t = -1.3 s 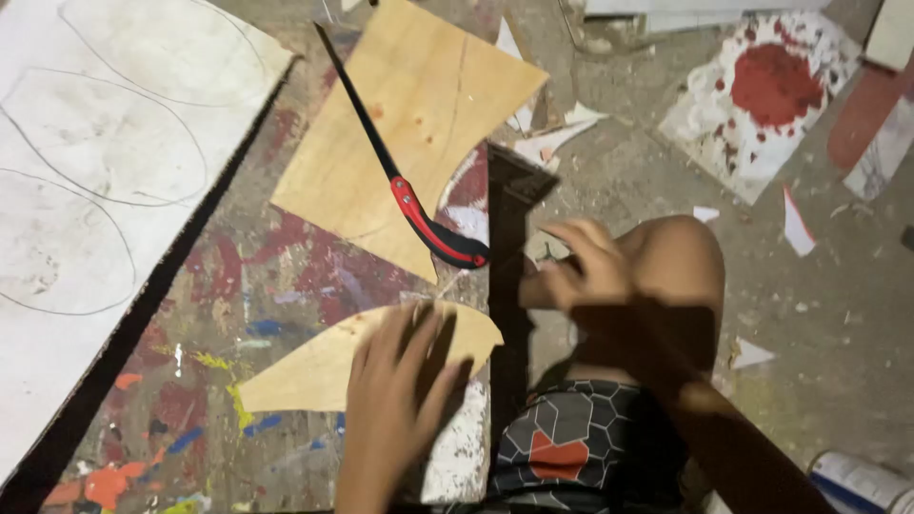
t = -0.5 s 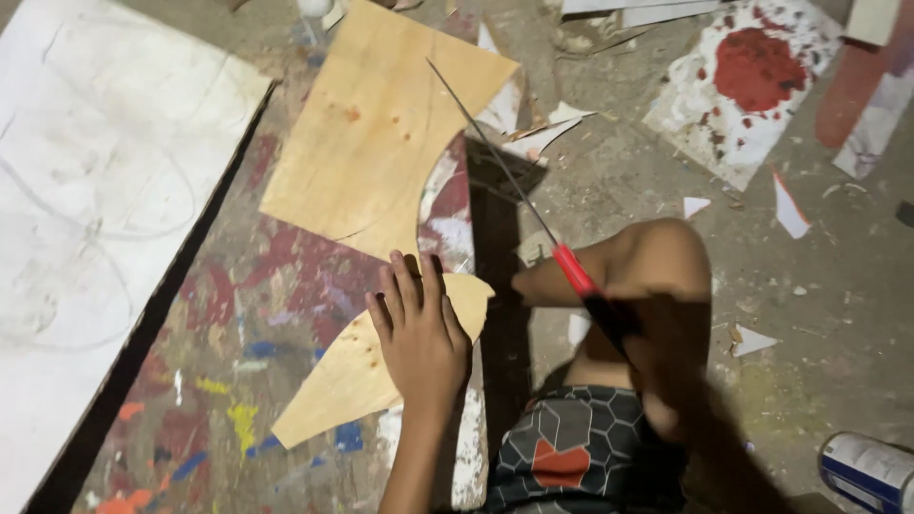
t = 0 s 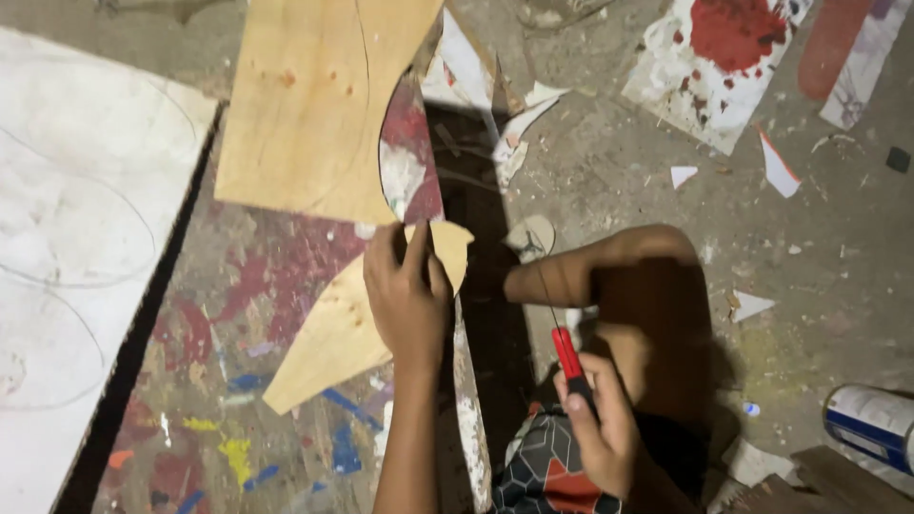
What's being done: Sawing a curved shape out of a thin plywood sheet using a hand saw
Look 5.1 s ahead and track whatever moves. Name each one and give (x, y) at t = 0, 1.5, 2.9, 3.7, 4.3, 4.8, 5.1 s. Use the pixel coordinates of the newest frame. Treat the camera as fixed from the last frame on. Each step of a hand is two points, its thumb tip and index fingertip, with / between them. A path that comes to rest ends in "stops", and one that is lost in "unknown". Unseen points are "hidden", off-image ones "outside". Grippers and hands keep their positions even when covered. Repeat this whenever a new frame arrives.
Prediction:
hand saw with red and black handle: (560, 333) (523, 356) (509, 349) (511, 351) (510, 360) (506, 355) (509, 364)
left hand: (423, 258)/(425, 228) (435, 239)/(431, 221) (432, 236)/(428, 225) (424, 226)/(421, 219) stops
right hand: (574, 396)/(562, 367) (537, 396)/(532, 397) (522, 389)/(517, 397) (522, 393)/(515, 395) (522, 400)/(514, 408) (516, 397)/(508, 404) (518, 408)/(513, 415)

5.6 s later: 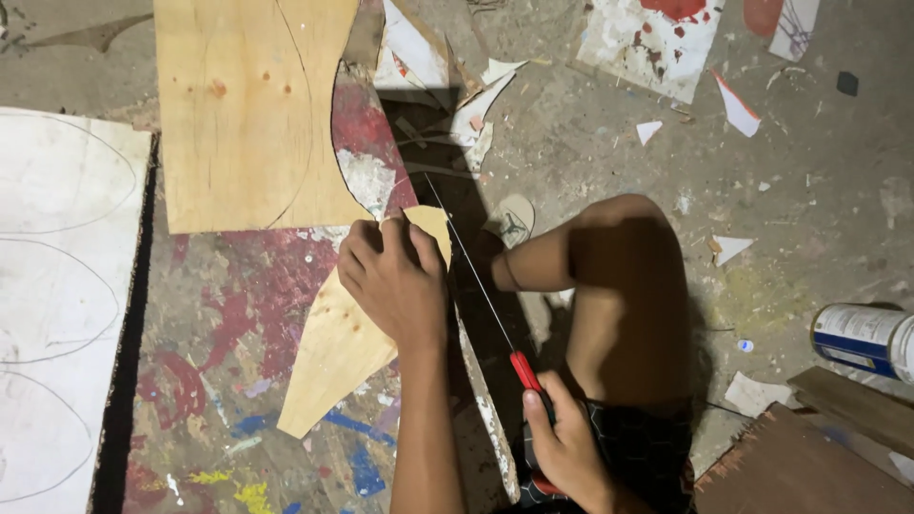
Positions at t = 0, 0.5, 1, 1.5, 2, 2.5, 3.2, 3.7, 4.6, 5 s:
hand saw with red and black handle: (517, 356) (512, 352) (512, 349) (498, 315) (494, 313) (488, 310) (481, 290) (476, 281) (477, 279) (465, 262)
right hand: (531, 393)/(524, 401) (527, 388)/(522, 396) (527, 384)/(524, 393) (511, 347)/(511, 364) (507, 342)/(509, 365) (500, 335)/(502, 359) (494, 316)/(487, 323) (488, 302)/(480, 305) (491, 303)/(482, 298) (477, 285)/(470, 293)

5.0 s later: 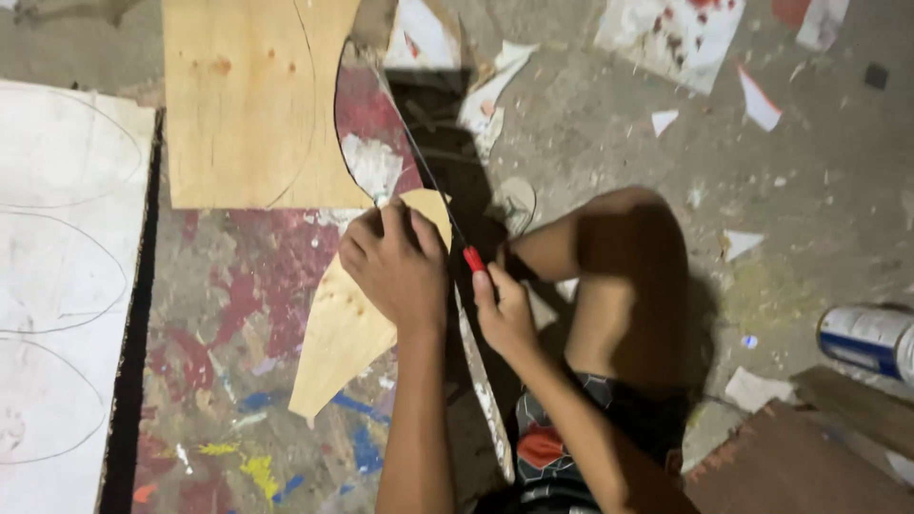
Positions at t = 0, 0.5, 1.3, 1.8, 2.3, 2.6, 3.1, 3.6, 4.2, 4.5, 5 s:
hand saw with red and black handle: (468, 251) (473, 258) (473, 271) (458, 235) (475, 263) (486, 274) (517, 240) (451, 170) (517, 99) (499, 123) (520, 133)
leaf-shaped plywood cutout: (363, 300) (361, 300) (355, 301) (353, 302) (349, 304) (345, 300) (345, 301) (349, 302) (362, 324) (340, 402) (371, 319)
left hand: (411, 214)/(398, 209) (414, 215)/(398, 205) (402, 212)/(391, 208) (398, 212)/(388, 206) (404, 219)/(393, 210) (410, 214)/(395, 200) (421, 220)/(393, 206) (455, 252)/(394, 191) (472, 290)/(425, 228) (485, 349)/(473, 281) (422, 318)/(381, 285)
right hand: (479, 274)/(472, 282) (478, 274)/(470, 261) (487, 295)/(471, 274) (469, 255)/(465, 273) (490, 285)/(488, 248) (497, 295)/(486, 320) (527, 263)/(509, 279) (448, 203)/(444, 198) (498, 154)/(502, 151) (483, 172)/(486, 133) (513, 170)/(509, 165)

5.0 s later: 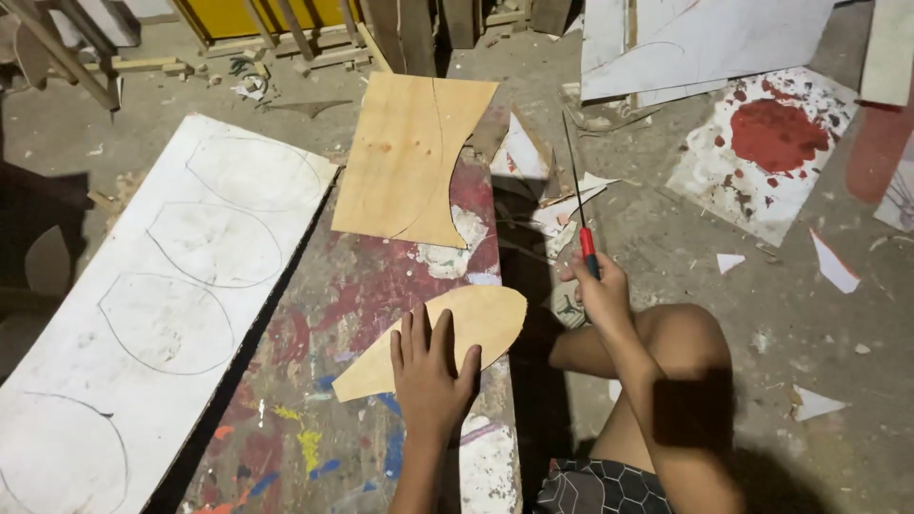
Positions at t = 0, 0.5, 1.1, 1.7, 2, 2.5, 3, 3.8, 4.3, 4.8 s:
hand saw with red and black handle: (586, 231) (573, 229) (571, 229) (577, 231) (574, 233) (573, 230) (575, 228) (568, 230) stops
leaf-shaped plywood cutout: (436, 337) (436, 338) (478, 381) (455, 318) (471, 314) (475, 313) (388, 333) (440, 349) (321, 326) (265, 309)
left hand: (475, 347)/(451, 314) (466, 346)/(449, 313) (414, 324)/(407, 305) (436, 383)/(438, 343) (445, 417)/(445, 346) (463, 385)/(454, 340) (389, 367)/(373, 357) (405, 381)/(381, 359) (300, 369)/(231, 373) (418, 390)/(419, 365)

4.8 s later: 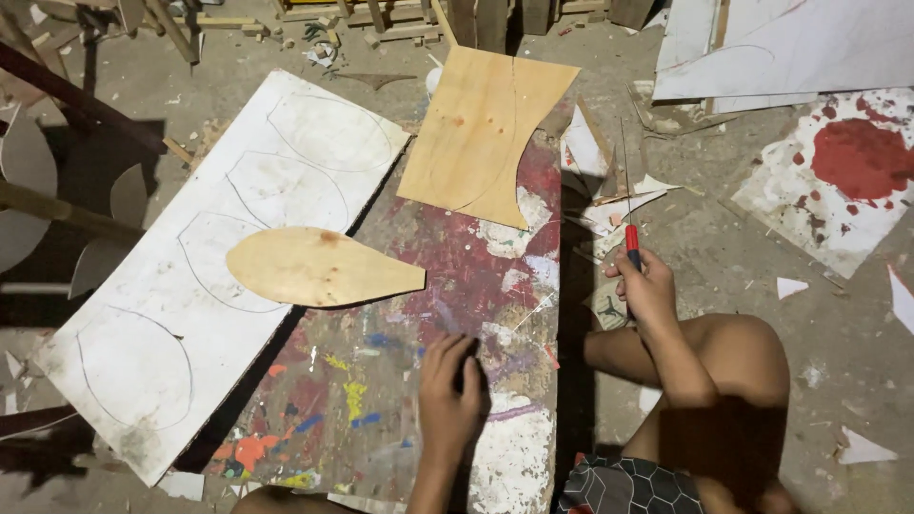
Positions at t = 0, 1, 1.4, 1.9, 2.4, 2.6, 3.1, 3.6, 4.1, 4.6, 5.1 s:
hand saw with red and black handle: (631, 228) (641, 231) (633, 230) (627, 230) (640, 228) (637, 229) (639, 229) (633, 229) (677, 227) (644, 221) (675, 208)
plywood sheet with curved cut edge: (478, 134) (478, 134) (478, 134) (500, 155) (516, 166) (520, 172) (519, 169) (515, 179) (529, 209) (545, 286) (539, 275)
left hand: (469, 362)/(472, 338) (562, 262)/(535, 214) (540, 254)/(519, 253) (514, 246)/(496, 222) (515, 263)/(512, 243) (511, 267)/(516, 244) (540, 263)/(524, 227) (496, 284)/(502, 241) (496, 321)/(508, 284) (579, 352)/(568, 377) (563, 264)/(550, 225)
right hand: (619, 255)/(615, 251) (629, 254)/(628, 256) (618, 256)/(617, 253) (616, 255)/(616, 249) (626, 254)/(626, 261) (624, 255)/(625, 261) (628, 256)/(625, 257) (619, 257)/(622, 249) (680, 233)/(650, 244) (627, 248)/(625, 241) (679, 254)/(678, 232)

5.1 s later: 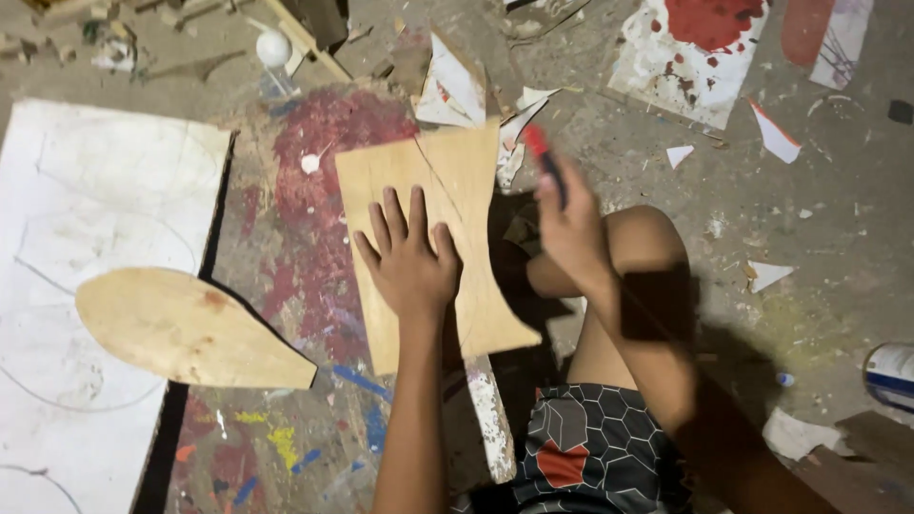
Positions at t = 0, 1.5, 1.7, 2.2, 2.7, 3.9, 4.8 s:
hand saw with red and black handle: (531, 131) (449, 205) (447, 199) (494, 266) (497, 264) (449, 187) (519, 250)
plywood sheet with curved cut edge: (426, 246) (414, 230) (416, 230) (423, 232) (422, 233) (416, 223) (416, 222)
left hand: (443, 228)/(417, 190) (428, 217)/(414, 178) (430, 219)/(413, 179) (434, 215)/(417, 175) stops
right hand: (550, 179)/(543, 156) (468, 237)/(453, 203) (465, 230)/(454, 201) (520, 309)/(504, 268) (528, 306)/(508, 261) (464, 210)/(450, 186) (575, 314)/(534, 251)

